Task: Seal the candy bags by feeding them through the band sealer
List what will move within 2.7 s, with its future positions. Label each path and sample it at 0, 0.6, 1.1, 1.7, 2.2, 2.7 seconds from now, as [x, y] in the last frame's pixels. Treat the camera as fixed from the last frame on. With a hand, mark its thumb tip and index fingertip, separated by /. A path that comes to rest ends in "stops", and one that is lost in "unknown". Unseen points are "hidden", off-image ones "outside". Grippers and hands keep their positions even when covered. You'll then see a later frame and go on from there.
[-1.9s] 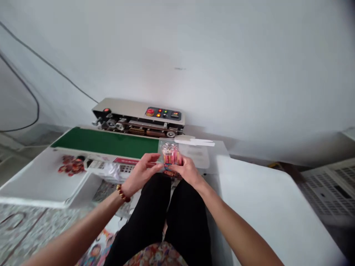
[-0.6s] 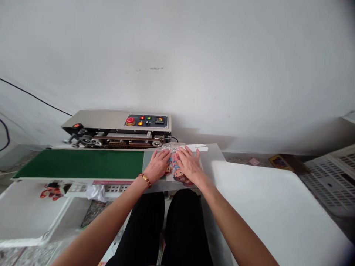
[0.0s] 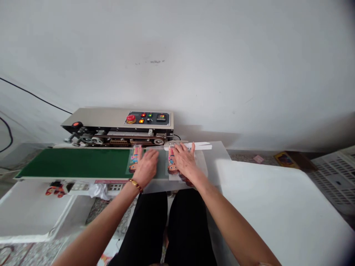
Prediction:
stack of doll-print candy bags: [178, 162] [186, 166] [183, 165] [186, 165] [179, 164] [186, 166]
doll-print candy bag: [135, 160] [78, 159] [78, 159] hidden hidden hidden
doll-print candy bag: hidden [171, 161] [160, 161] [107, 159] [107, 159] hidden
doll-print candy bag: hidden hidden hidden [167, 160] [124, 159] [82, 157]
doll-print candy bag: hidden hidden hidden hidden [174, 164] [153, 160]
left hand: [156, 159]/[161, 153] [172, 164]/[175, 153] [160, 163]/[163, 154] [168, 162]/[171, 152] [148, 159]/[151, 154] [152, 161]/[156, 152]
right hand: [174, 155]/[171, 151] [176, 146]/[172, 147] [182, 161]/[176, 155] [185, 158]/[179, 155] [174, 155]/[171, 152] [185, 160]/[181, 155]

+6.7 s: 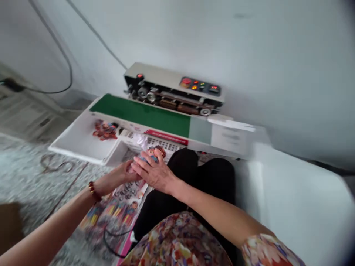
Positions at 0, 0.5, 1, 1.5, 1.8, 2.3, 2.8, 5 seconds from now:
stack of doll-print candy bags: [150, 157] [238, 138] [238, 137] [232, 136] [232, 134] [230, 133] [230, 138] [237, 139]
doll-print candy bag: hidden hidden hidden [220, 131] [214, 129] [187, 125] [154, 111] hidden
doll-print candy bag: hidden hidden hidden hidden hidden [218, 130] [209, 130] hidden
left hand: [146, 175]/[144, 168] [242, 133]/[230, 136] [233, 128]/[224, 125] [221, 133]/[223, 129] [213, 132]/[220, 126] [192, 123]/[196, 120] [210, 133]/[215, 124] [215, 135]/[220, 128]
right hand: [144, 172]/[134, 167] [232, 145]/[230, 136] [233, 131]/[242, 125] [232, 134]/[233, 125] [231, 131]/[231, 123] [218, 131]/[218, 124] [230, 133]/[226, 126] [240, 129]/[229, 127]

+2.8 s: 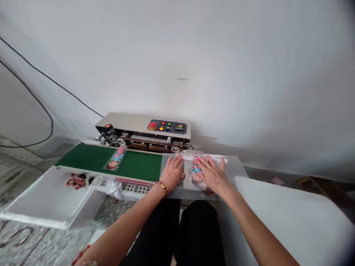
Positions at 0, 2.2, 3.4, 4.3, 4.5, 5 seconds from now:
stack of doll-print candy bags: [201, 174] [204, 176] [208, 173] [211, 174] stops
doll-print candy bag: hidden hidden [184, 170] [133, 160] stops
right hand: [198, 169]/[194, 161] [203, 166]/[195, 164] [193, 165]/[186, 162] [194, 167]/[188, 167] [193, 157]/[187, 157] [194, 156]/[185, 155]

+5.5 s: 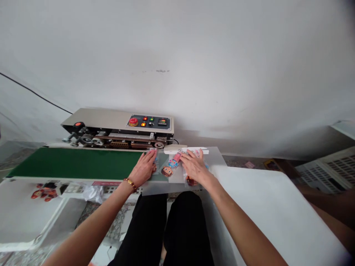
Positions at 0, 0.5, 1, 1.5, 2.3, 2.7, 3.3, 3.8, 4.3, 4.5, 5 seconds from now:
doll-print candy bag: [151, 163] [106, 160] [106, 160] hidden hidden hidden hidden hidden hidden hidden hidden
doll-print candy bag: [172, 164] [167, 165] [160, 164] [117, 160] [117, 160] hidden hidden hidden hidden hidden hidden
doll-print candy bag: hidden hidden hidden [167, 167] [169, 164] [162, 163] [108, 160] [108, 160] hidden hidden hidden
doll-print candy bag: hidden hidden hidden hidden hidden hidden [175, 168] [174, 167] [172, 167] [168, 164] [142, 162]
left hand: [152, 165]/[156, 154] [169, 167]/[175, 157] [161, 166]/[165, 156] [162, 168]/[168, 160] [169, 168]/[174, 157] [161, 166]/[166, 156] [177, 171]/[179, 161] [175, 172]/[177, 162] [172, 170]/[175, 160] [169, 168]/[172, 157] [146, 163]/[151, 156]
right hand: [184, 162]/[178, 160] [181, 154]/[175, 153] [189, 158]/[183, 156] [177, 160]/[169, 157] [176, 150]/[170, 151] [192, 166]/[186, 161] [181, 154]/[176, 155] [179, 152]/[173, 155] [186, 151]/[178, 152] [190, 153]/[183, 153] [176, 165]/[170, 160]

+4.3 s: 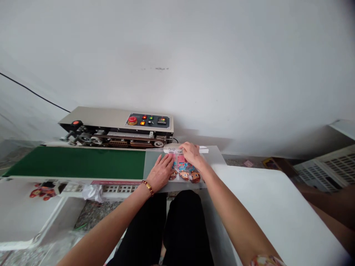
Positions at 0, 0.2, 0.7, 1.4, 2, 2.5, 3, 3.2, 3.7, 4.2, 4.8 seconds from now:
stack of doll-print candy bags: [187, 166] [188, 165] [188, 165] [197, 166] [191, 166] [200, 164] [198, 164] [195, 165] [203, 164] stops
doll-print candy bag: [172, 166] [168, 162] [141, 161] [78, 156] hidden hidden hidden hidden hidden hidden hidden
doll-print candy bag: hidden hidden [179, 165] [175, 161] [159, 159] [78, 155] [78, 155] [78, 155] hidden hidden hidden
doll-print candy bag: hidden hidden hidden hidden hidden [174, 162] [149, 160] [130, 158] [86, 157] [86, 157] hidden
left hand: [171, 169]/[175, 159] [168, 166]/[172, 156] [146, 161]/[151, 155] [173, 169]/[176, 159] [158, 165]/[162, 158] [169, 166]/[173, 159] [148, 165]/[152, 159] [135, 161]/[138, 155] [172, 168]/[176, 159] stops
right hand: [185, 150]/[178, 150] [190, 152]/[183, 151] [176, 163]/[170, 159] [175, 148]/[170, 151] [195, 161]/[189, 157] [177, 158]/[173, 157] [198, 166]/[194, 159] [181, 164]/[180, 156] [179, 147]/[174, 148] stops

